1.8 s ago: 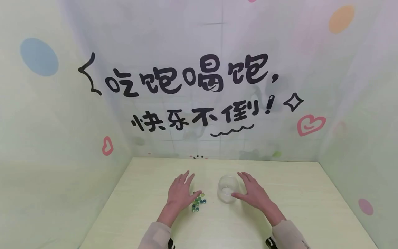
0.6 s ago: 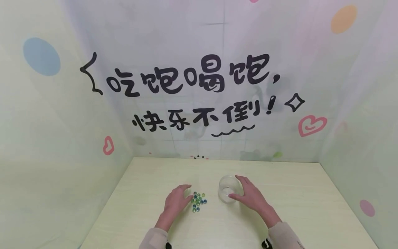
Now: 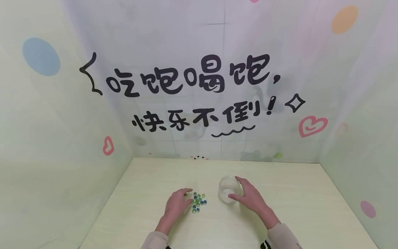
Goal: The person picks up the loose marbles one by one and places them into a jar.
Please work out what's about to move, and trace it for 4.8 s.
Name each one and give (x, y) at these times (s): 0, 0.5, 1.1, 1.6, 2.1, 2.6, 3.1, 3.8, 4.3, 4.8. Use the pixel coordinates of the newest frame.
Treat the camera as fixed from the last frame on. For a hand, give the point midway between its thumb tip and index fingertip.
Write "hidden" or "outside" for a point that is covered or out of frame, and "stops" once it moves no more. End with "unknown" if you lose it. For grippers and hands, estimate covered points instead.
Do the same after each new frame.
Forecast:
green glass marble: hidden (192, 201) (192, 201) (192, 200) (192, 201) (192, 201) (192, 200) (193, 198) (196, 196) (200, 194)
left hand: (187, 194) (187, 198) (187, 200) (187, 200) (187, 200) (187, 200) (188, 200) (188, 197) (191, 194) (195, 193)

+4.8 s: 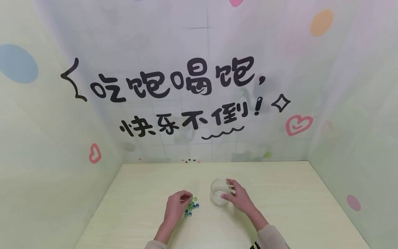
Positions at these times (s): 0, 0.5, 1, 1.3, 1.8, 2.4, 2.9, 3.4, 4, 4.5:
green glass marble: (192, 198) (196, 196) (200, 194) (201, 192) (205, 191) (209, 189) (212, 188) (214, 186) (217, 185) (218, 185)
left hand: (187, 197) (191, 196) (194, 192) (196, 191) (200, 190) (204, 189) (207, 187) (209, 186) (212, 184) (212, 185)

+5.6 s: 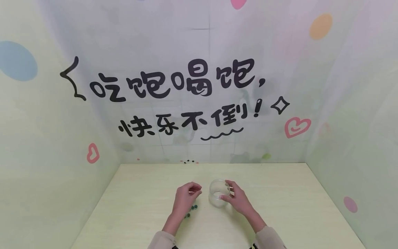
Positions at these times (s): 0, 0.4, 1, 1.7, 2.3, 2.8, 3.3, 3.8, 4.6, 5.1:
left hand: (196, 189) (191, 191) (184, 192) (181, 194) (178, 194) (180, 197) (180, 197) (181, 197) (180, 195) (179, 193)

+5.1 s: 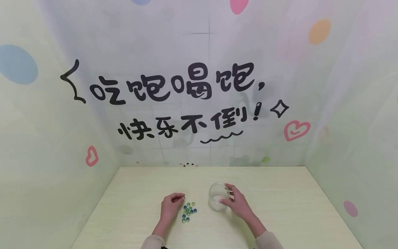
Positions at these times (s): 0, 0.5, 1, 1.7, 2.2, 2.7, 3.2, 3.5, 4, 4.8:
pale green glass marble: (184, 197) (185, 195) (188, 194) (192, 191) (196, 190) (199, 190) (202, 190) (205, 190) (208, 189) (210, 188)
left hand: (179, 197) (180, 195) (182, 193) (187, 190) (192, 189) (194, 189) (197, 189) (199, 188) (202, 188) (206, 187)

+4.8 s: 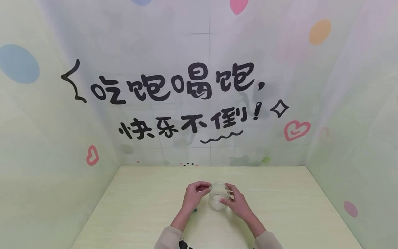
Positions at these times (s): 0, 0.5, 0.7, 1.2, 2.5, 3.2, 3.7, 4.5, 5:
left hand: (206, 186) (207, 186) (208, 187) (209, 187) (194, 187) (187, 190) (182, 194) (179, 200) (179, 203)

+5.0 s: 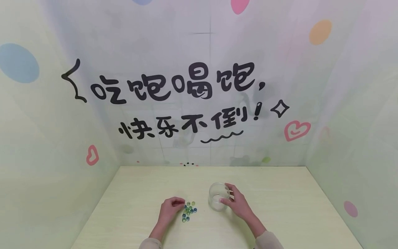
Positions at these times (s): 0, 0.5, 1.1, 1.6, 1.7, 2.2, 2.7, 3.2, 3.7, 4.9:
dark blue glass marble: (185, 206) (185, 206) (185, 205) (184, 203) (184, 203) (186, 200) (189, 198) (192, 197) (194, 196) (200, 194)
left hand: (179, 203) (180, 204) (180, 205) (179, 203) (179, 203) (181, 201) (183, 198) (186, 196) (188, 195) (194, 192)

